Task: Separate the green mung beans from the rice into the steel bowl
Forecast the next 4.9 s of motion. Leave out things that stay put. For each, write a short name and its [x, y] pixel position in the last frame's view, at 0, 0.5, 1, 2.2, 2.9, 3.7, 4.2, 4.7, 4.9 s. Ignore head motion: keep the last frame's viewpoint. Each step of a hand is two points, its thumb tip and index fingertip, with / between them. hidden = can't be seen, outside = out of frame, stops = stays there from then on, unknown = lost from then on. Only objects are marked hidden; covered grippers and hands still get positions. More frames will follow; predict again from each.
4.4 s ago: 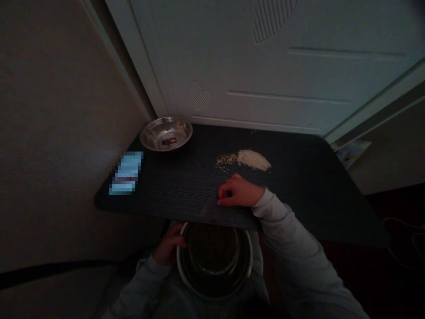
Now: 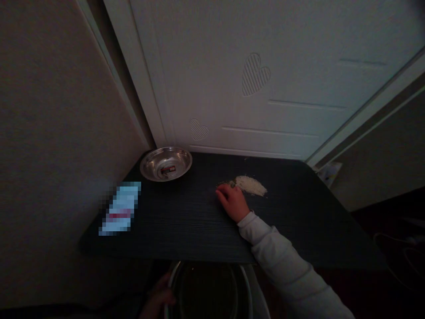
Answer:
clear plastic scraper: [212, 195] [205, 203] [201, 215] [194, 239] [192, 248] [211, 200] [230, 187] [224, 191] [224, 191]
large steel bowl with mung beans: [210, 292] [208, 297] [205, 306] [205, 309] [209, 309] [212, 313] [216, 315] [219, 307] [219, 306]
left hand: [169, 299]/[177, 278] [173, 297]/[182, 272] [170, 299]/[178, 276] [170, 301]/[177, 277] [173, 301]/[180, 278] [176, 308]/[180, 288] [179, 307]/[185, 285] [183, 299]/[189, 280] [184, 296]/[191, 276]
right hand: [217, 192]/[216, 191] [212, 200]/[211, 199] [207, 209]/[208, 207] [201, 233]/[206, 229] [201, 243]/[205, 237] [222, 198]/[224, 200] [239, 183]/[235, 182] [232, 188]/[227, 187] [232, 189]/[226, 187]

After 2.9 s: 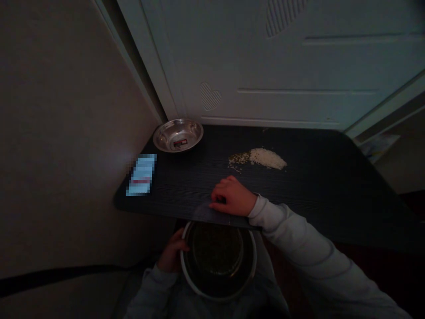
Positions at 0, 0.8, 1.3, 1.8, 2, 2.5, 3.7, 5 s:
clear plastic scraper: [203, 212] [221, 170] [243, 158] [236, 163] [236, 163] [234, 161] [229, 166] [212, 182]
large steel bowl with mung beans: [218, 259] [220, 262] [224, 263] [227, 259] [227, 258] [227, 258] [224, 259] [213, 258]
left hand: [188, 249]/[194, 233] [190, 254]/[194, 241] [193, 253]/[198, 239] [196, 248]/[201, 236] [197, 247]/[202, 233] [197, 246]/[204, 232] [195, 247]/[202, 230] [184, 248]/[190, 234]
right hand: [211, 208]/[215, 204] [233, 168]/[235, 170] [253, 154]/[249, 153] [244, 160]/[240, 159] [244, 160]/[238, 159] [242, 159]/[239, 158] [235, 166]/[233, 164] [218, 179]/[217, 177]

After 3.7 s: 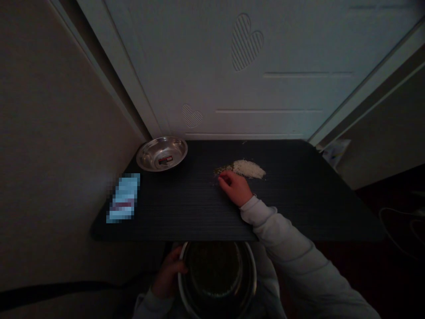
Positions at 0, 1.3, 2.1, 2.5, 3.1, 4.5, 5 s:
clear plastic scraper: [214, 180] [200, 197] [187, 212] [207, 211] [216, 206] [190, 215] [229, 170]
large steel bowl with mung beans: [217, 279] [206, 280] [210, 279] [208, 277] [217, 271] stops
left hand: [186, 270]/[192, 250] [174, 274]/[181, 257] [180, 278]/[185, 261] [178, 269]/[183, 251] [189, 265]/[193, 247] [192, 263]/[196, 245] [193, 262]/[196, 245]
right hand: [220, 179]/[219, 178] [205, 194]/[205, 192] [197, 205]/[188, 208] [221, 209]/[213, 213] [224, 209]/[219, 199] [200, 220]/[192, 208] [240, 172]/[237, 165]

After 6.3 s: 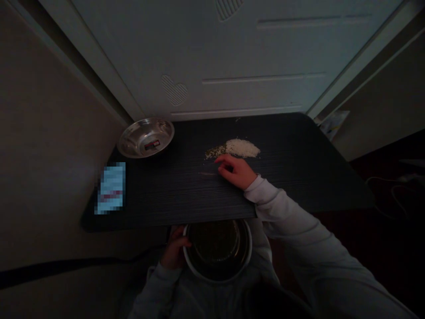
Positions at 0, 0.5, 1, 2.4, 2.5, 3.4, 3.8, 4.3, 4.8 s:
clear plastic scraper: [210, 168] [203, 187] [205, 207] [209, 169] [210, 168] [236, 165] [237, 163] [238, 156] [241, 149]
right hand: [221, 171]/[215, 164] [215, 188]/[211, 181] [212, 207]/[207, 200] [211, 168]/[212, 168] [213, 168]/[214, 169] [243, 166]/[242, 162] [247, 164]/[245, 159] [246, 156]/[246, 150] [247, 148]/[245, 143]

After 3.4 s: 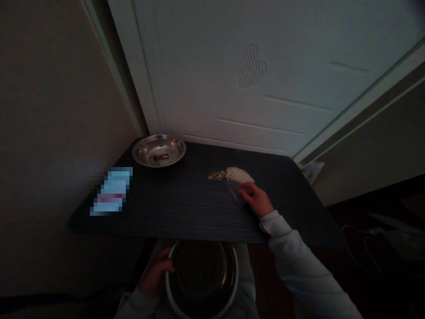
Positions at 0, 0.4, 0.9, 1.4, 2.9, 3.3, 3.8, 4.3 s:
clear plastic scraper: [234, 190] [236, 188] [237, 183] [239, 177] [224, 178] [219, 178] [220, 180] [227, 180]
left hand: [174, 269]/[180, 253] [174, 268]/[182, 249] [176, 267]/[183, 250] [176, 266]/[183, 249] [179, 265]/[187, 245] stops
right hand: [240, 192]/[240, 188] [245, 191]/[243, 186] [244, 184]/[244, 179] [245, 177]/[244, 172] [229, 180]/[225, 174] [226, 184]/[222, 179] [227, 185]/[223, 180] [235, 182]/[231, 177]

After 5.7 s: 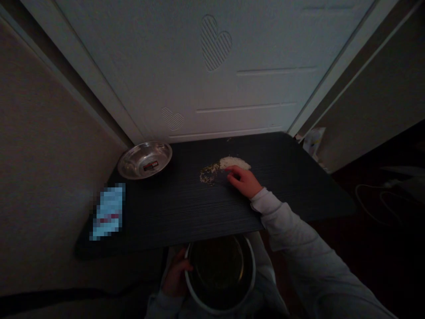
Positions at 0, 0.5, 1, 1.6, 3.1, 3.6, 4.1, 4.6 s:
clear plastic scraper: [221, 177] [217, 178] [211, 179] [206, 185] [211, 188] [212, 186] [211, 188] [210, 190]
right hand: [229, 178]/[224, 171] [226, 179]/[221, 172] [218, 182]/[212, 175] [214, 187]/[208, 180] [221, 188]/[215, 184] [222, 187]/[215, 183] [221, 188]/[214, 185] [220, 190]/[213, 186]

